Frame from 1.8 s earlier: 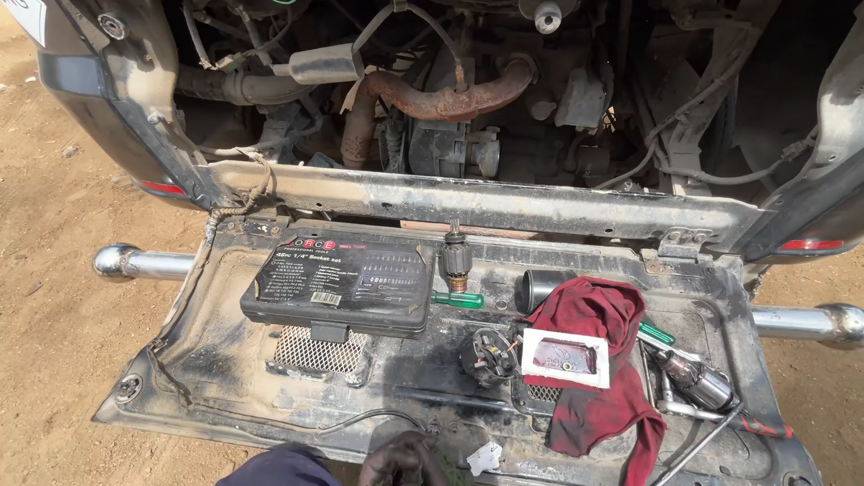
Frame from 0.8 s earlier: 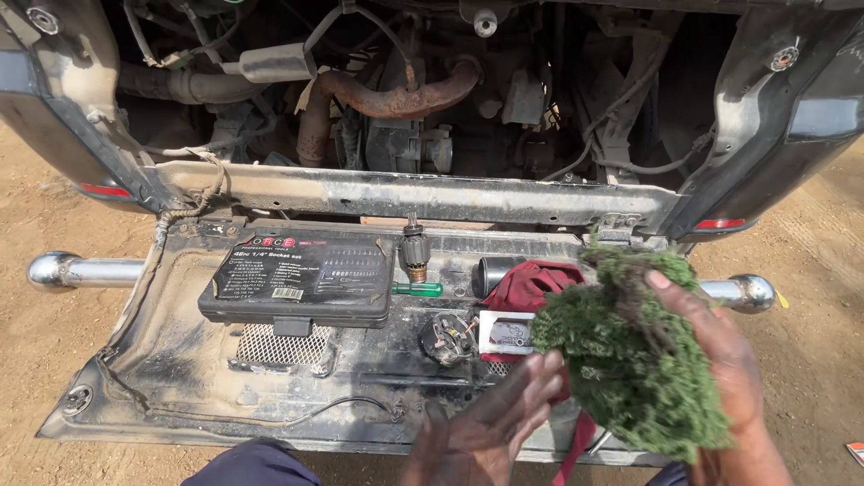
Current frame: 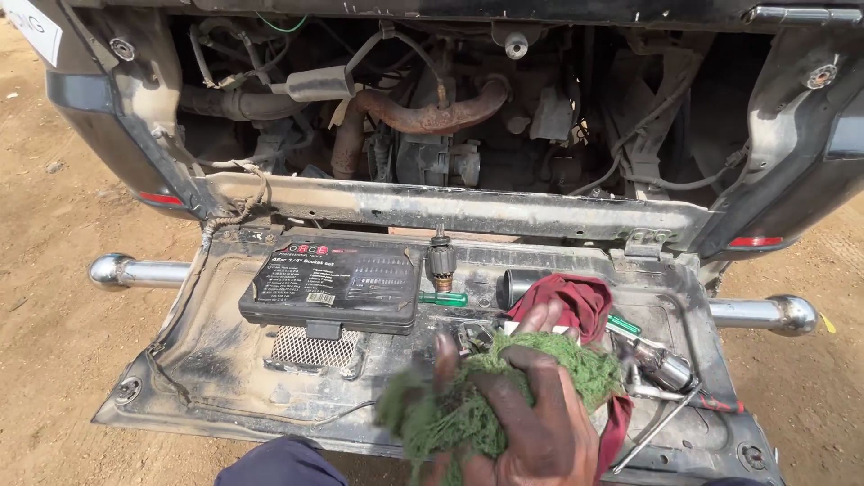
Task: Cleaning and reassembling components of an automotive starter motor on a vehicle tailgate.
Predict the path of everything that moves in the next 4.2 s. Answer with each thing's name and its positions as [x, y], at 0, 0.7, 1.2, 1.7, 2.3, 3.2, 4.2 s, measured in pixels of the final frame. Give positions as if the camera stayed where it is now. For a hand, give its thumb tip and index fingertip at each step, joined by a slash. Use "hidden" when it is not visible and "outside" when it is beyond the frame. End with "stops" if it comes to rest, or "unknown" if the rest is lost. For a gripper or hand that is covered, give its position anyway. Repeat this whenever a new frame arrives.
green cotton waste rag: [493, 398] [503, 330] [514, 300] [454, 322] [436, 347] [337, 381] [294, 362]
left hand: [427, 348]/[505, 336] [385, 333]/[483, 293] [332, 344]/[462, 290] [295, 331]/[422, 270] [494, 397]/[465, 304] [340, 334]/[304, 308] [298, 344]/[255, 322]
right hand: [501, 375]/[525, 335] [465, 292]/[489, 253] [457, 285]/[479, 270] [440, 312]/[460, 295] [455, 286]/[468, 244] [352, 375]/[336, 346] [327, 360]/[291, 359]

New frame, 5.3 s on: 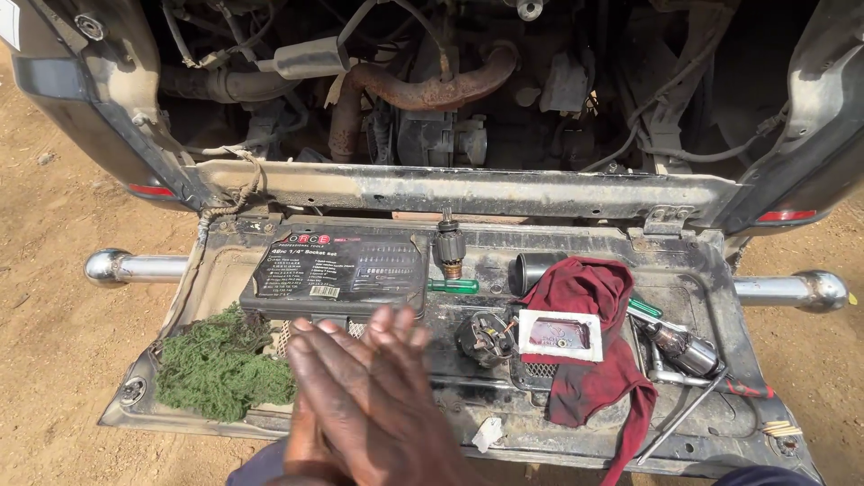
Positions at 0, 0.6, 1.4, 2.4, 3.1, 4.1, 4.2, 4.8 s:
round starter motor brush holder cap: [485, 337] [485, 337] [489, 328] [480, 320] [489, 324] [488, 322] [485, 319] [492, 321]
left hand: [298, 352]/[309, 302] [351, 356]/[350, 303] [503, 371]/[486, 337] [480, 348]/[488, 307] [486, 350]/[497, 317] [485, 352]/[488, 315] [486, 352]/[489, 314] [491, 350]/[502, 316]
right hand: [310, 440]/[344, 331] [357, 468]/[332, 403] [517, 349]/[509, 337] [500, 342]/[493, 340] [496, 350]/[496, 342] [497, 339]/[492, 330] [503, 334]/[498, 331] [497, 346]/[496, 343]

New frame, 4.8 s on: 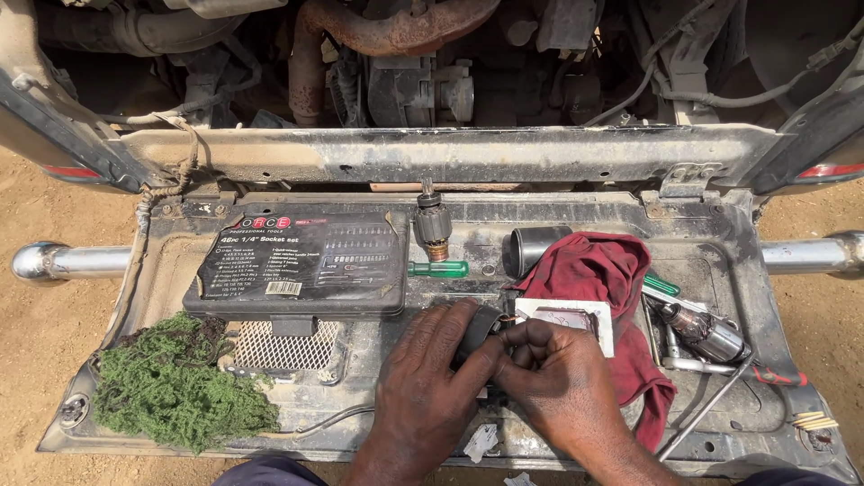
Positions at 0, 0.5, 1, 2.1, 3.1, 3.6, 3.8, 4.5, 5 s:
single matchstick: hidden hidden hidden hidden hidden [789, 354] [671, 330] [495, 363] [492, 364]
left hand: [480, 377]/[492, 337] [485, 375]/[493, 342] [486, 379]/[478, 339] [499, 369]/[472, 345] [503, 370]/[479, 345] [502, 371]/[478, 349] [503, 375]/[480, 352] [494, 382]/[484, 351] [494, 384]/[480, 356]
right hand: [489, 364]/[488, 358] [499, 373]/[501, 354] [501, 374]/[496, 349] [858, 446]/[856, 427] [822, 425]/[817, 410] [823, 378]/[807, 373] [707, 374]/[674, 347] [518, 378]/[512, 359] [516, 384]/[513, 367]

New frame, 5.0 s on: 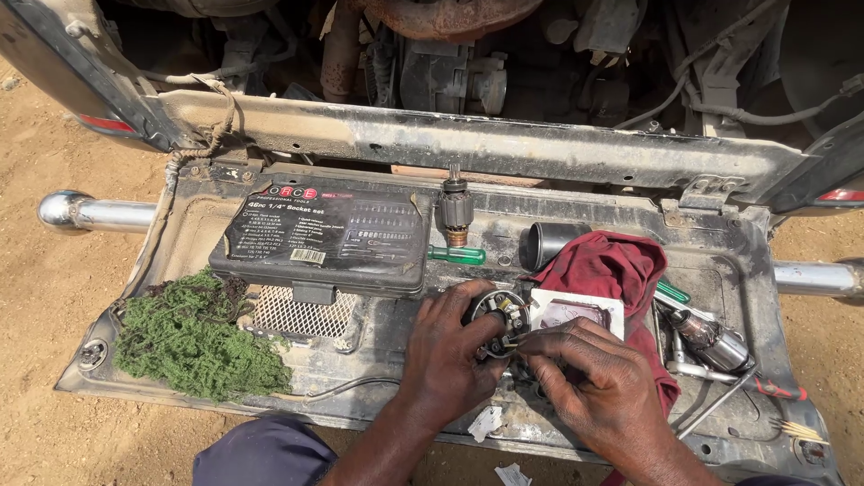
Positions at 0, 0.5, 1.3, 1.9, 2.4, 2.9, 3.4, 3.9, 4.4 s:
left hand: [508, 364]/[499, 335] [505, 367]/[505, 334] [506, 365]/[495, 329] [523, 373]/[498, 306] [513, 359]/[506, 321] [512, 360]/[507, 314] [514, 362]/[511, 322] [511, 369]/[514, 311] [510, 370]/[512, 306]
right hand: [533, 364]/[532, 348] [526, 371]/[523, 355] [554, 345]/[553, 315] [542, 347]/[533, 326] [534, 345]/[528, 331] [529, 337]/[530, 324] [525, 340]/[520, 318] [515, 342]/[521, 324] [525, 346]/[528, 321]

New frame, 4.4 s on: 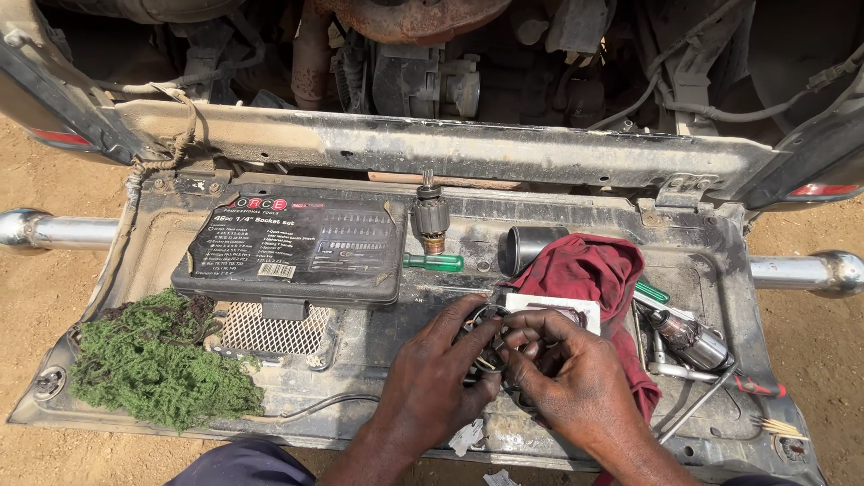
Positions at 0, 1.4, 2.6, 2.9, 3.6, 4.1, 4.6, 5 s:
left hand: [492, 389]/[492, 322] [496, 389]/[492, 326] [493, 381]/[485, 329] [492, 385]/[488, 328] [489, 389]/[490, 330] [483, 390]/[490, 337] [484, 387]/[485, 346] [486, 391]/[482, 359]
right hand: [507, 362]/[510, 336] [516, 365]/[508, 345] [513, 371]/[510, 356] [499, 361]/[500, 346] [506, 349]/[524, 344] [499, 359]/[506, 353] [500, 364]/[509, 357] [635, 338]/[643, 323]

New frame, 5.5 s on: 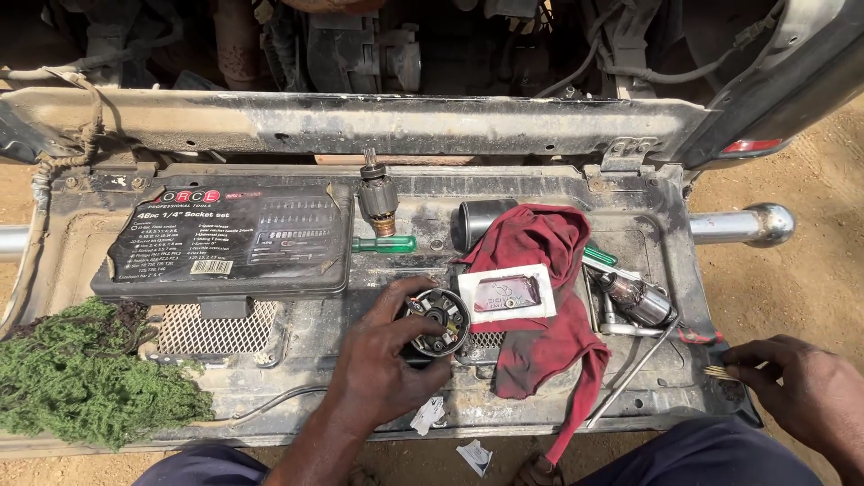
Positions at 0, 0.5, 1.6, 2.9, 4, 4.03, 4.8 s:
round starter motor brush holder cap: [435, 324] [436, 323] [438, 322] [434, 320] [431, 323] [431, 324] [438, 306]
left hand: [445, 362]/[440, 333] [450, 360]/[441, 331] [447, 363]/[439, 333] [437, 363]/[438, 331] [434, 361]/[434, 313] [432, 360]/[434, 308] [458, 351]/[424, 268]
right hand: [736, 370]/[738, 363] [745, 380]/[742, 368] [746, 360]/[748, 358] [457, 359]/[449, 337] [472, 319]/[475, 289] stops

